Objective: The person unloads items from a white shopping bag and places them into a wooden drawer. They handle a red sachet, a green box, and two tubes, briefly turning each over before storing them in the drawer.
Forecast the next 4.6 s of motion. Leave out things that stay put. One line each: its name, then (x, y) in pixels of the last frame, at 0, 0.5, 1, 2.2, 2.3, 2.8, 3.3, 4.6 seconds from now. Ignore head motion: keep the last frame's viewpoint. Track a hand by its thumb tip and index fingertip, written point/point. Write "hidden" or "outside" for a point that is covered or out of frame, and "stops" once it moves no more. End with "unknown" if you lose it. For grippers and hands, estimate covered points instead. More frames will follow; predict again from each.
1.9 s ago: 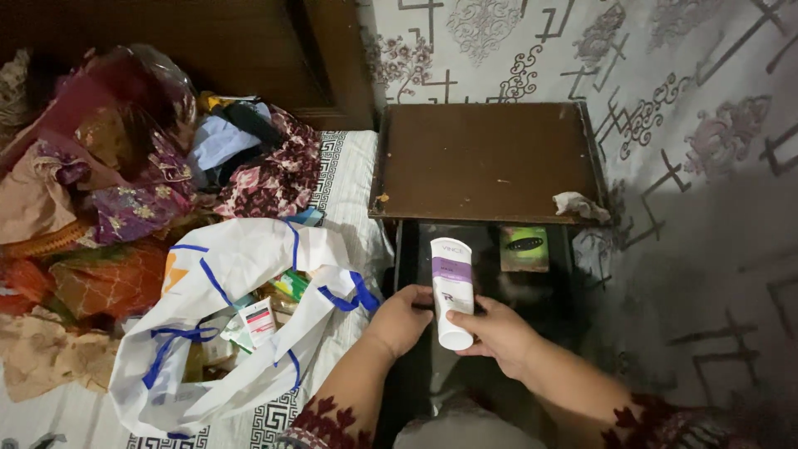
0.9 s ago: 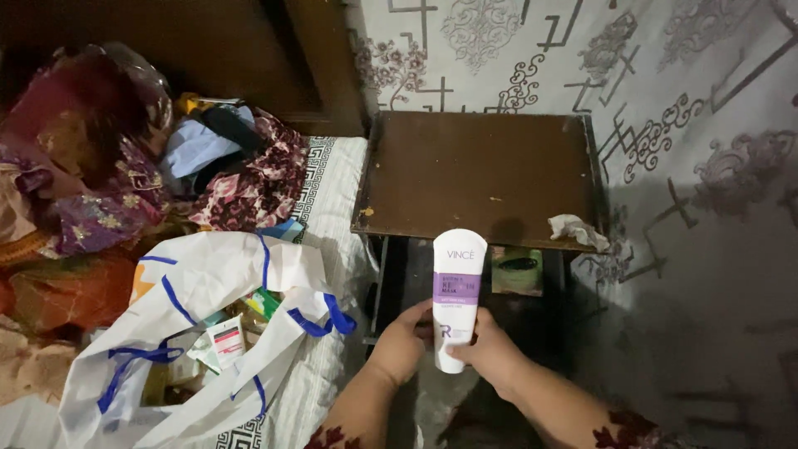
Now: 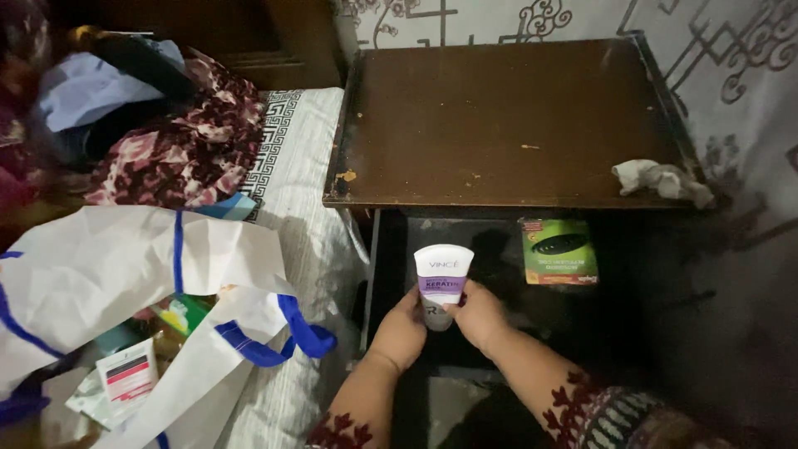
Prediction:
white and purple Vince tube: (440, 287) (430, 250) (423, 241) (418, 258) (412, 256) (416, 267) (420, 271) (403, 269)
left hand: (421, 328)/(426, 282) (423, 288)/(422, 259) (422, 287)/(401, 250) (416, 298)/(417, 284) (420, 291)/(418, 282) (414, 296)/(412, 278) (413, 296)/(418, 276) (379, 264)/(376, 232)
right hand: (444, 307)/(450, 291) (439, 271)/(446, 262) (435, 271)/(440, 259) (426, 265)/(423, 265) (424, 265)/(415, 268) (443, 283)/(429, 274) (436, 285)/(432, 261) (424, 251)/(428, 222)

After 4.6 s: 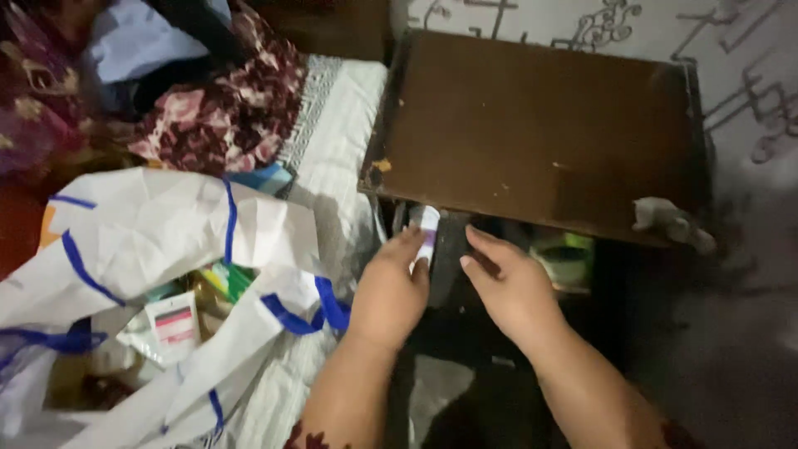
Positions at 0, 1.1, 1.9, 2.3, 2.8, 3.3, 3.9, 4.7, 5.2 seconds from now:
white and red Gatsby tube: (176, 327) (176, 327) (176, 327) (176, 327) (176, 327) (176, 327) (176, 327) (160, 360) (187, 356)
left hand: (423, 268)/(423, 237) (291, 445)/(300, 284) outside outside outside outside outside/(21, 389) outside/(45, 388) outside/(33, 386)
right hand: (465, 261)/(471, 232) (560, 411)/(529, 272) unknown

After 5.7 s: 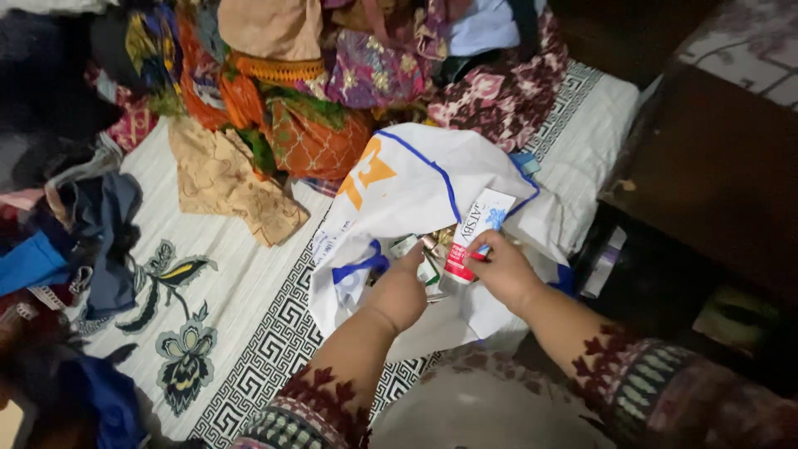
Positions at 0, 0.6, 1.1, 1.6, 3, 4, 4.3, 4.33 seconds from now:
white and red Gatsby tube: (475, 237) (535, 306) (633, 366) outside outside outside outside outside
left hand: (414, 284)/(419, 242) (528, 335)/(519, 280) (619, 419)/(596, 346) outside/(741, 432) unknown
right hand: (465, 261)/(470, 252) (549, 358)/(597, 232) outside/(672, 340) outside unknown

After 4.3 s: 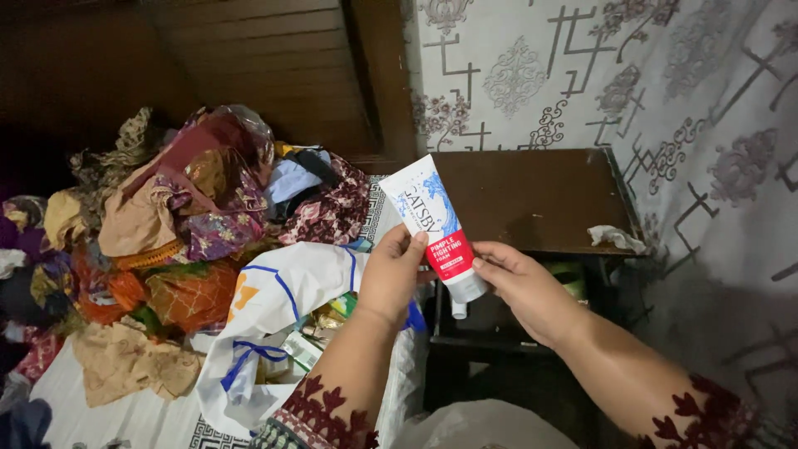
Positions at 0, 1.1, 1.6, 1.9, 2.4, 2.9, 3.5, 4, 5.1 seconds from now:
white and red Gatsby tube: (435, 228) (423, 231) (437, 235) (450, 276) (445, 277) (433, 269) (429, 261) (424, 258) (447, 239)
left hand: (424, 234)/(434, 231) (411, 236)/(424, 234) (432, 287)/(423, 206) (451, 297)/(452, 251) (448, 297)/(445, 256) (442, 286)/(436, 249) (445, 278)/(428, 250) (444, 271)/(424, 244) (452, 253)/(452, 219)
right hand: (479, 261)/(463, 251) (454, 286)/(448, 252) (467, 263)/(479, 236) (456, 274)/(465, 242) (512, 227)/(465, 246) (462, 262)/(450, 229) (433, 285)/(429, 238) (425, 283)/(425, 235) (478, 270)/(476, 273)

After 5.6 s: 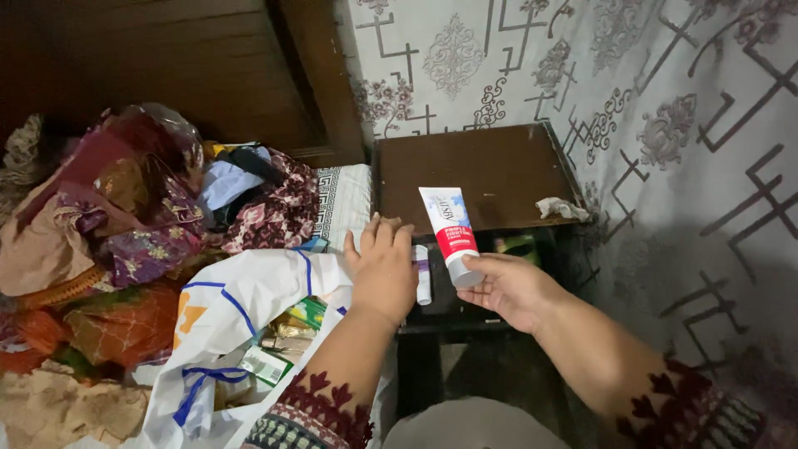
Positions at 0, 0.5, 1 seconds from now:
white and red Gatsby tube: (453, 234) (466, 231) (471, 225)
left hand: (407, 265)/(409, 228) (413, 257)/(414, 229) (430, 249)/(425, 221)
right hand: (470, 258)/(462, 261) (476, 254)/(473, 257) (476, 247)/(475, 248)

